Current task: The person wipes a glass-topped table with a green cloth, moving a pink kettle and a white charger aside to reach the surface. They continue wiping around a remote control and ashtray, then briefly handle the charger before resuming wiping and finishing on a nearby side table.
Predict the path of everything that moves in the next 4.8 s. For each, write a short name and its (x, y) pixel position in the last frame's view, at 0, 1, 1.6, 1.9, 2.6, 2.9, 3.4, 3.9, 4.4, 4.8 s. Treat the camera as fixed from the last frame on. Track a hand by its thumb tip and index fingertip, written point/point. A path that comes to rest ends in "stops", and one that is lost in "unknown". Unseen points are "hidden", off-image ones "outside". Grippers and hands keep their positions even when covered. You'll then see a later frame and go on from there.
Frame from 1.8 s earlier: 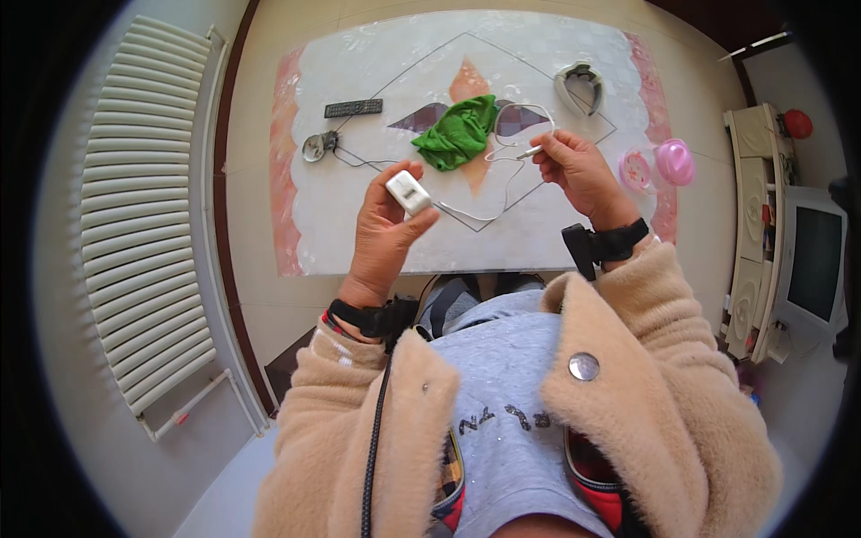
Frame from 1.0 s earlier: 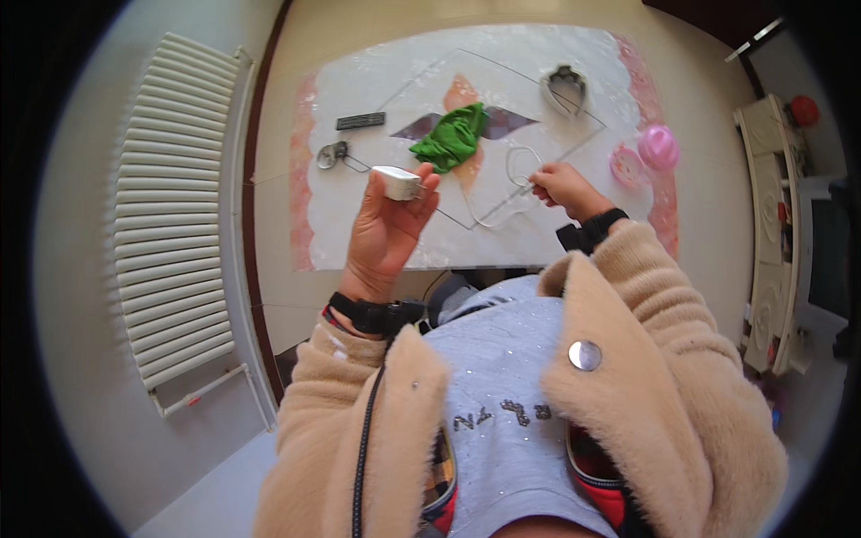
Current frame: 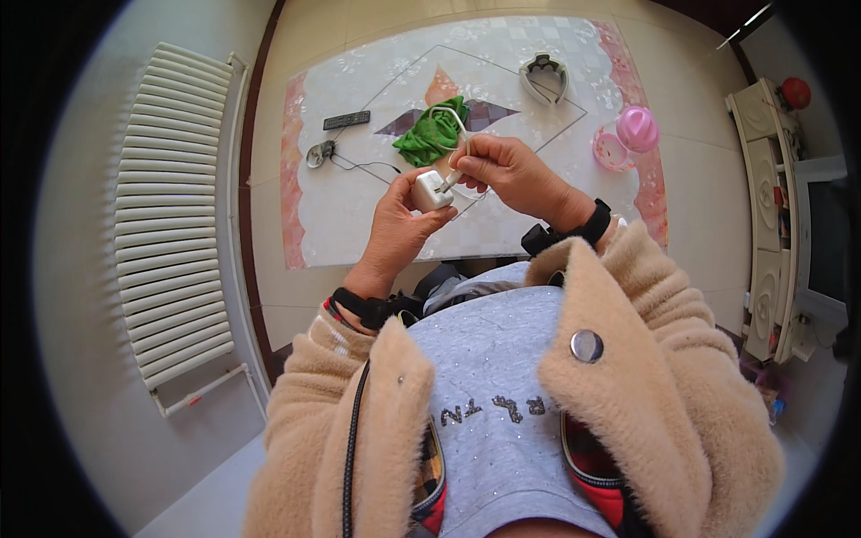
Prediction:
white charger plug: (430, 191) (387, 203) (319, 243) (317, 260) (491, 201) (573, 195) (564, 166) (567, 177) stops
white charging cable: (457, 128) (398, 155) (384, 183) (392, 195) (497, 172) (537, 211) (533, 209) (503, 177) stops
black power adapter with cord: (327, 149) (327, 149) (327, 149) (327, 149) (327, 149) (327, 149) (327, 149) (327, 149) (343, 131) (515, 114)
left hand: (453, 210)/(435, 175) (415, 213)/(392, 178) (335, 249)/(315, 232) (333, 261)/(318, 254) (494, 231)/(492, 191) (450, 225)/(438, 213) (382, 241)/(366, 239) (391, 254)/(366, 245) (391, 250)/(368, 246) (381, 229)/(358, 220)
right hand: (457, 163)/(454, 171) (402, 184)/(409, 195) (478, 121)/(471, 128) (487, 137)/(482, 149) (506, 198)/(507, 196) (578, 202)/(582, 192) (566, 169)/(569, 155) (400, 180)/(399, 172) (394, 132)/(388, 121) (531, 147)/(534, 141)

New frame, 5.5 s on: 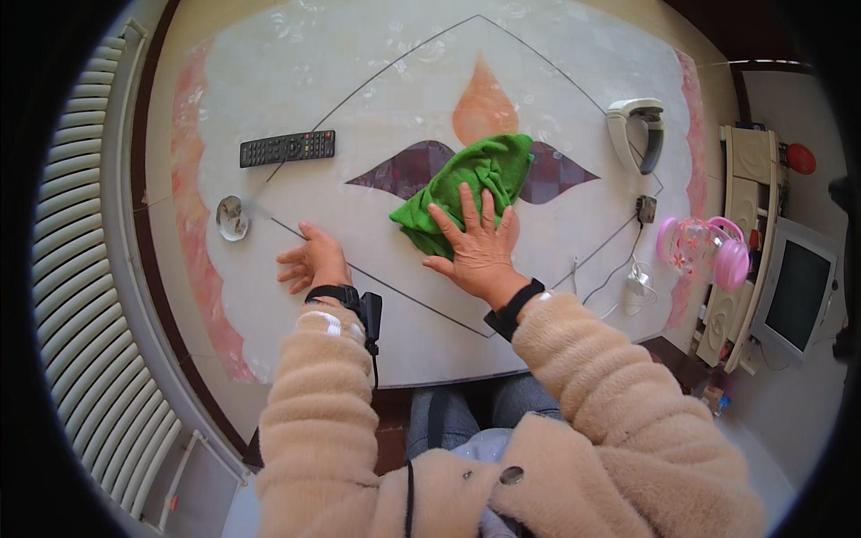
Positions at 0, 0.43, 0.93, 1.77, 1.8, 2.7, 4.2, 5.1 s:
green cloth: (464, 192) (541, 70) (524, 153) (245, 86) (237, 98) (510, 69) (594, 42) (534, 57)
left hand: (303, 226)/(280, 263) (304, 231)/(280, 274) (306, 236)/(282, 277) (325, 241)/(295, 277) (325, 241)/(294, 277) (319, 238)/(290, 273) (313, 246)/(286, 276) (298, 263)/(275, 267)
right hand: (434, 258)/(435, 207) (492, 79)/(509, 53) (519, 197)/(506, 167) (242, 146)/(232, 135) (239, 153)/(230, 145) (488, 100)/(494, 68) (564, 35)/(587, 30) (504, 84)/(528, 55)

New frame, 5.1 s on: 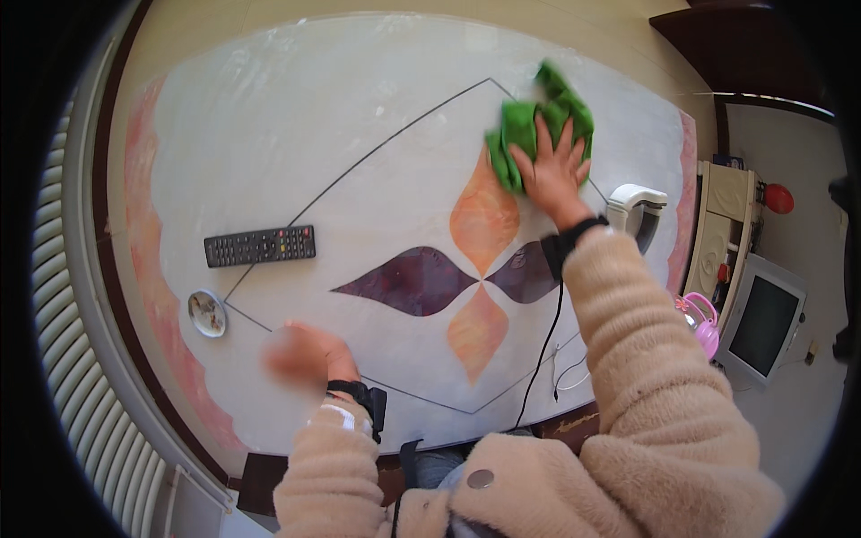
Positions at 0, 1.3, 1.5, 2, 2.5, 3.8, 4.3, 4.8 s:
green cloth: (541, 128) (459, 262) (473, 236) (480, 267) (312, 358) (297, 361) (366, 345) (374, 320)
left hand: (278, 339)/(257, 354) (284, 314)/(259, 345) (288, 313)/(262, 344) (303, 302)/(269, 332) (331, 419)/(305, 394) (340, 406)/(303, 381) (386, 403)/(361, 368) (378, 372)/(373, 331)
right hand: (503, 158)/(532, 122) (452, 340)/(440, 297) (476, 314)/(466, 270) (449, 323)/(452, 275) (345, 420)/(315, 401) (330, 421)/(307, 396) (380, 409)/(361, 389) (389, 383)/(375, 361)

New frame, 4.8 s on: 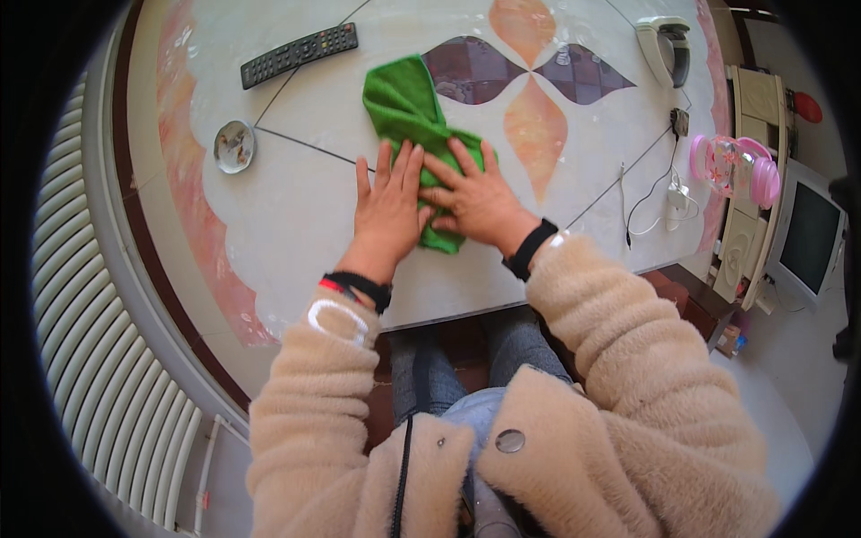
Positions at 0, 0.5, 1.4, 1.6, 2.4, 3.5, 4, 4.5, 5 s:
green cloth: (420, 141) (558, 194) (423, 183) (405, 166) (419, 186) (311, 237) (318, 179) (535, 235) (469, 134)
left hand: (427, 208)/(419, 149) (526, 245)/(541, 211) (386, 232)/(378, 198) (372, 205)/(360, 170) (390, 228)/(379, 190) (331, 307)/(293, 288) (314, 238)/(274, 208) (490, 282)/(498, 241) (436, 195)/(426, 146)
right hand: (439, 222)/(422, 193) (518, 267)/(522, 230) (396, 222)/(377, 184) (385, 187)/(365, 161) (392, 206)/(376, 180) (339, 282)/(300, 252) (333, 232)/(311, 190) (509, 275)/(526, 235) (453, 191)/(457, 141)

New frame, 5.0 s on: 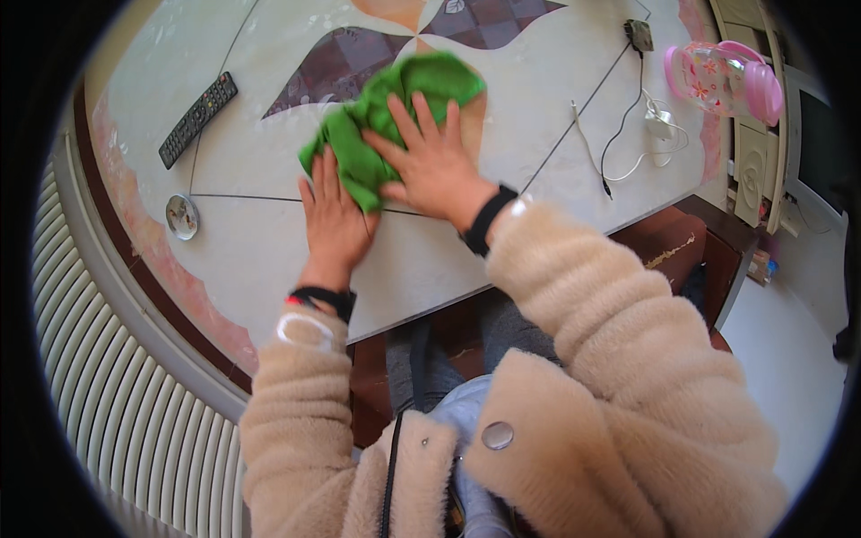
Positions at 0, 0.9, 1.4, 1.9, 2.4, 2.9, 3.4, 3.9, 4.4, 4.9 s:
white charger plug: (659, 124) (659, 124) (659, 124) (654, 123) outside stops
white charging cable: (616, 175) (616, 175) (616, 175) (597, 174) (484, 45) stops
green cloth: (386, 124) (481, 246) (370, 196) (370, 190) (361, 190) (377, 168) (516, 136) (694, 137) (635, 161) (740, 235)
left hand: (373, 196)/(347, 151) (446, 302)/(443, 266) (403, 228)/(343, 215) (425, 219)/(369, 216) (409, 221)/(360, 206) (417, 219)/(358, 184) (516, 249)/(527, 191) (621, 198)/(636, 160) (617, 207)/(624, 143) (741, 235)/(731, 218)
right hand: (386, 188)/(370, 137) (466, 296)/(464, 253) (479, 226)/(478, 191) (625, 129)/(655, 111) (523, 72)/(545, 37) (495, 255)/(502, 213) (525, 196)/(515, 172) (689, 152)/(688, 140) (636, 188)/(627, 172) (754, 254)/(746, 220)

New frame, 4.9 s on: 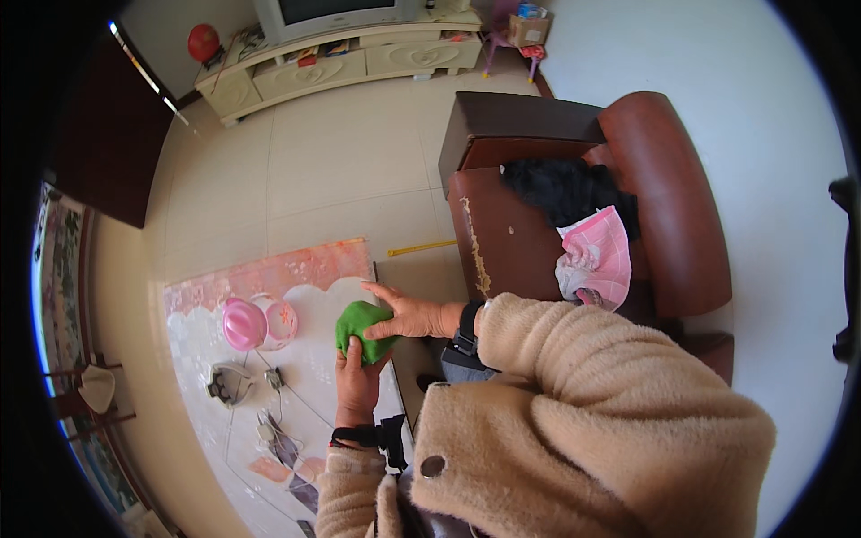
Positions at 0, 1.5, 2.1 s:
green cloth: (363, 330) (560, 123) (501, 131)
left hand: (358, 341)/(358, 325) (449, 111)/(435, 114) (447, 114)/(435, 112)
right hand: (367, 333)/(358, 296) (560, 125)/(573, 125) (484, 134)/(499, 122)

